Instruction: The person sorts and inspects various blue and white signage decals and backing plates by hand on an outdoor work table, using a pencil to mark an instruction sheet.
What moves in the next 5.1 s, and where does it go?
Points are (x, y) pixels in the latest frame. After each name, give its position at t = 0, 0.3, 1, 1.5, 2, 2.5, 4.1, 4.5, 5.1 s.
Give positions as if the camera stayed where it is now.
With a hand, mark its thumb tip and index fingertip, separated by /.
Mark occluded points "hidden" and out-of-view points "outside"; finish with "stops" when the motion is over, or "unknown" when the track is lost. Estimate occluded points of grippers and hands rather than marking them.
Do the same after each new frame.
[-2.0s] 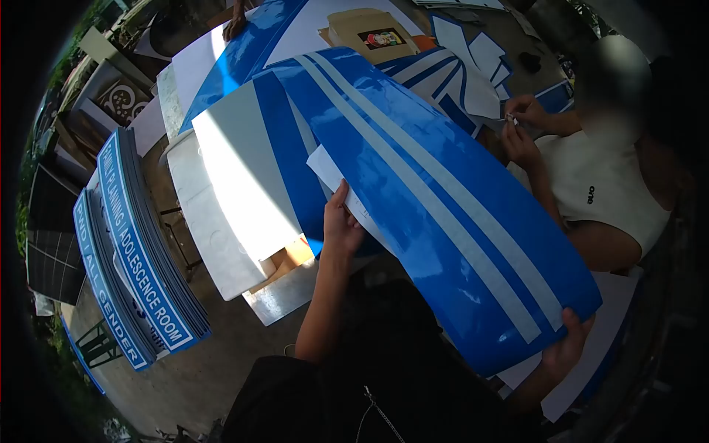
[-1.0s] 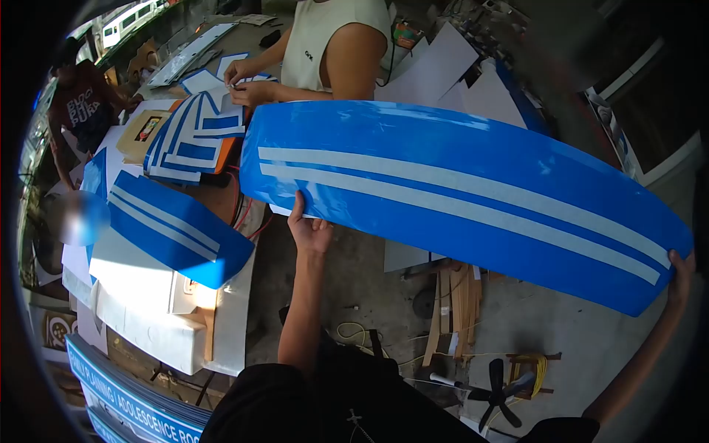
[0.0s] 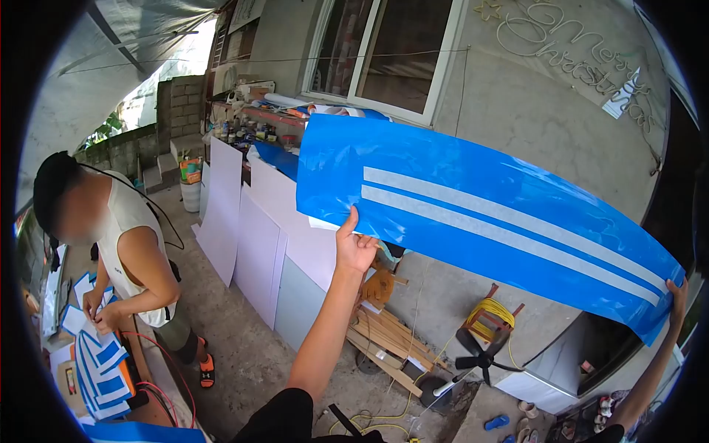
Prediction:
long blue vinyl decal with two tape stripes: (515, 227) (543, 227) (576, 205) (590, 192) (615, 209) (619, 227) hidden (219, 432) hidden
printed white instruction sheet: (323, 225) (371, 208) (388, 168) (376, 154) (337, 141) (333, 146) hidden hidden hidden
left hand: (351, 206)/(359, 206) (402, 194)/(410, 195) (422, 149)/(428, 153) (406, 135)/(415, 136) (364, 126)/(374, 125) (361, 131)/(367, 132) unknown

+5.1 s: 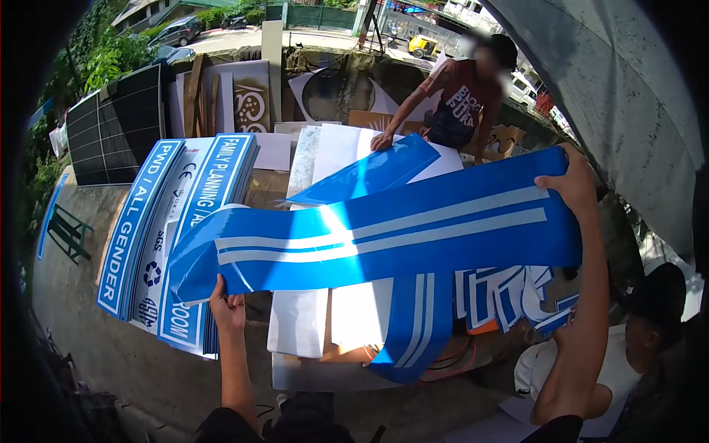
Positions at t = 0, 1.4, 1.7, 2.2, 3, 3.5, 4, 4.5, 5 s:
long blue vinyl decal with two tape stripes: (382, 230) (383, 189) stops
bunch of long blue vinyl decals with two tape stripes: (419, 316) (419, 316) (419, 316) (419, 316) (419, 316) (419, 316) (419, 316) (419, 316) (454, 296)
printed white instruction sheet: (194, 302) (291, 258) (369, 327) (406, 308) (407, 298) (404, 297) (405, 294) (410, 308) (341, 321)
yellow pencil: hidden hidden hidden hidden (374, 282) (368, 287) (370, 285) (379, 305) (296, 334)
left hand: (216, 275)/(223, 276) (288, 278)/(286, 281) (349, 360)/(354, 333) (376, 298)/(372, 296) (387, 280)/(382, 282) (382, 281)/(375, 285) (383, 281)/(374, 283) (397, 308)/(387, 300) (318, 329)/(301, 326)
right hand: (540, 181)/(557, 148) (402, 293)/(418, 275) (436, 286)/(425, 277) (405, 318)/(416, 298) (381, 320)/(388, 302) (379, 319)/(386, 302) unknown

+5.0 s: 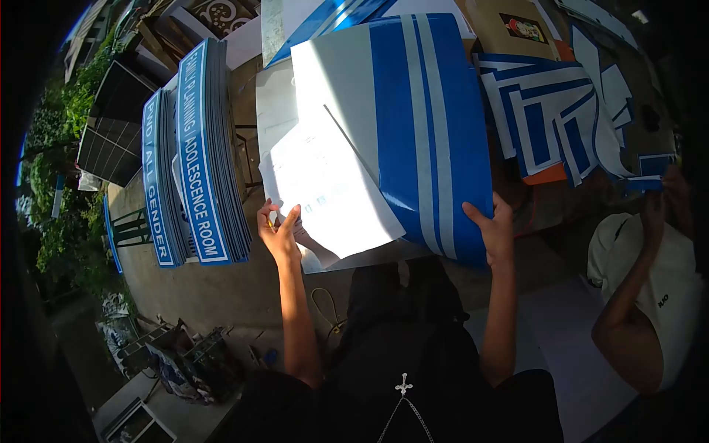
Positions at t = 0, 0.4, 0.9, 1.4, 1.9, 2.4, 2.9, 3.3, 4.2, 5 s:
bunch of long blue vinyl decals with two tape stripes: (430, 133) (425, 175) (369, 160) (357, 204) (292, 281) (234, 359) (207, 360) (107, 300) hidden hidden
printed white instruction sheet: (327, 188) (299, 222) (382, 284) (375, 283) (253, 236) (173, 323) (123, 356) (57, 348) (74, 225) outside
yellow pencil: (271, 223) (265, 269) (266, 285) (267, 301) (268, 317) (203, 403) (173, 433) (130, 423) hidden hidden
left hand: (295, 208)/(278, 210) (277, 250)/(270, 260) (336, 266)/(339, 252) (310, 280)/(316, 265) (273, 297)/(275, 295) (205, 384)/(204, 382) (166, 417)/(157, 412) (115, 406)/(110, 401) (123, 287)/(118, 276) (393, 103)/(394, 81)
right hand: (464, 203)/(469, 195) (458, 171)/(438, 162) (384, 189)/(371, 178) (391, 199)/(393, 186) (409, 197)/(389, 190) (488, 136)/(454, 118) (490, 81)/(472, 66) unknown

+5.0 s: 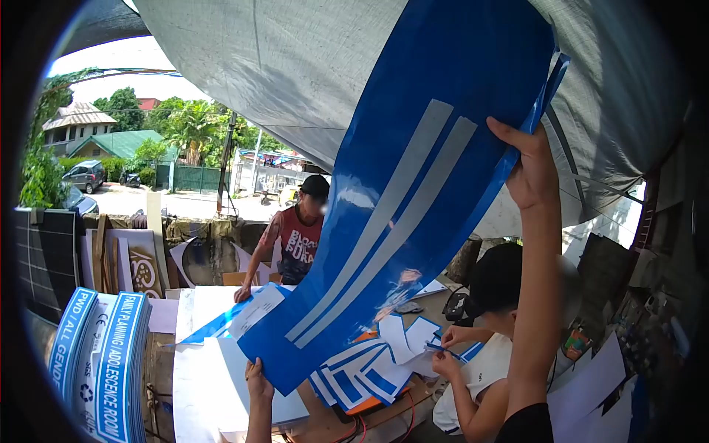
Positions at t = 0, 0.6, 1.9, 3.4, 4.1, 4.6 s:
bunch of long blue vinyl decals with two tape stripes: (399, 216) (398, 184) (352, 286) (342, 228) (479, 222) (629, 330)
printed white instruction sheet: (257, 310) (392, 405) (163, 221) outside (247, 108) (508, 330)
left hand: (257, 358)/(258, 352) (358, 388)/(358, 383) (137, 130)/(142, 110) outside (320, 172)/(306, 182) (492, 290)/(478, 297)
right hand: (494, 118)/(492, 96) outside (446, 81)/(424, 59) (352, 410)/(350, 390) (669, 343)/(671, 329) unknown

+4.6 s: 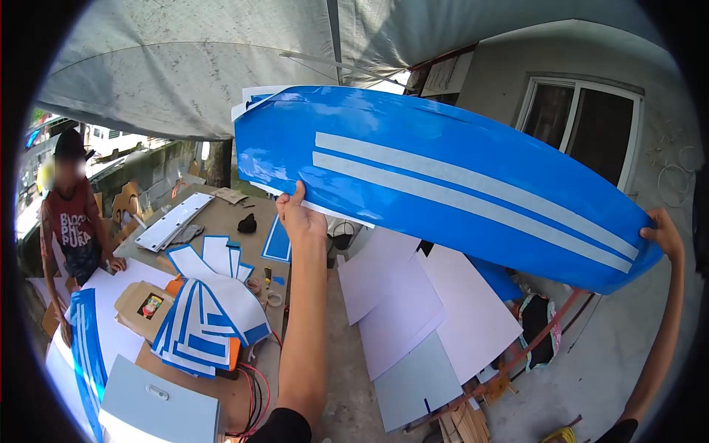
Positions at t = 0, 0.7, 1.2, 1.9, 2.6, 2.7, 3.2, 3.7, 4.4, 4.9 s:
bunch of long blue vinyl decals with two tape stripes: (465, 190) (553, 255) (541, 264) (528, 291) (521, 306) (521, 314) (516, 319) (539, 335) (541, 344) (526, 338)
printed white instruction sheet: (332, 214) (458, 268) (465, 278) (450, 309) (411, 306) (401, 309) (384, 312) (380, 309) (398, 313) (412, 327)
yellow pencil: hidden hidden (420, 264) (406, 298) (384, 299) hidden hidden hidden hidden hidden
left hand: (300, 182)/(287, 193) (431, 232)/(419, 239) (437, 244)/(423, 253) (426, 276)/(411, 288) (397, 280)/(388, 290) (390, 283)/(382, 291) (375, 288)/(369, 291) (377, 286)/(375, 280) (399, 294)/(395, 289) (405, 300)/(397, 303)

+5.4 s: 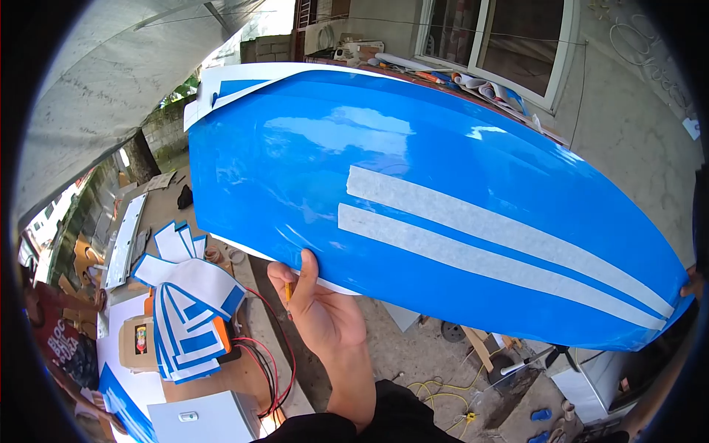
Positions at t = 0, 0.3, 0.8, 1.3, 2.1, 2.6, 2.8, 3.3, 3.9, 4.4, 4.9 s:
bunch of long blue vinyl decals with two tape stripes: (465, 227) (548, 253) (475, 239) (214, 276) (146, 422) outside outside outside outside outside hidden
printed white instruction sheet: (332, 287) (253, 321) (164, 352) (123, 363) outside outside outside outside (218, 431) stops
yellow pencil: (288, 295) (238, 321) (182, 347) (152, 360) outside outside outside outside outside outside outside
left hand: (297, 259)/(285, 278) (254, 222)/(257, 216) (202, 207)/(208, 202) (140, 345)/(146, 363) outside outside outside outside outside outside outside
right hand: (680, 292)/(679, 283) (680, 290)/(682, 282) (661, 262)/(669, 254) (463, 146)/(461, 134) (90, 324)/(83, 323) outside/(135, 437) outside/(170, 440) (203, 434)/(186, 425) (192, 380)/(188, 378) (224, 411)/(210, 408) (223, 411)/(211, 410)

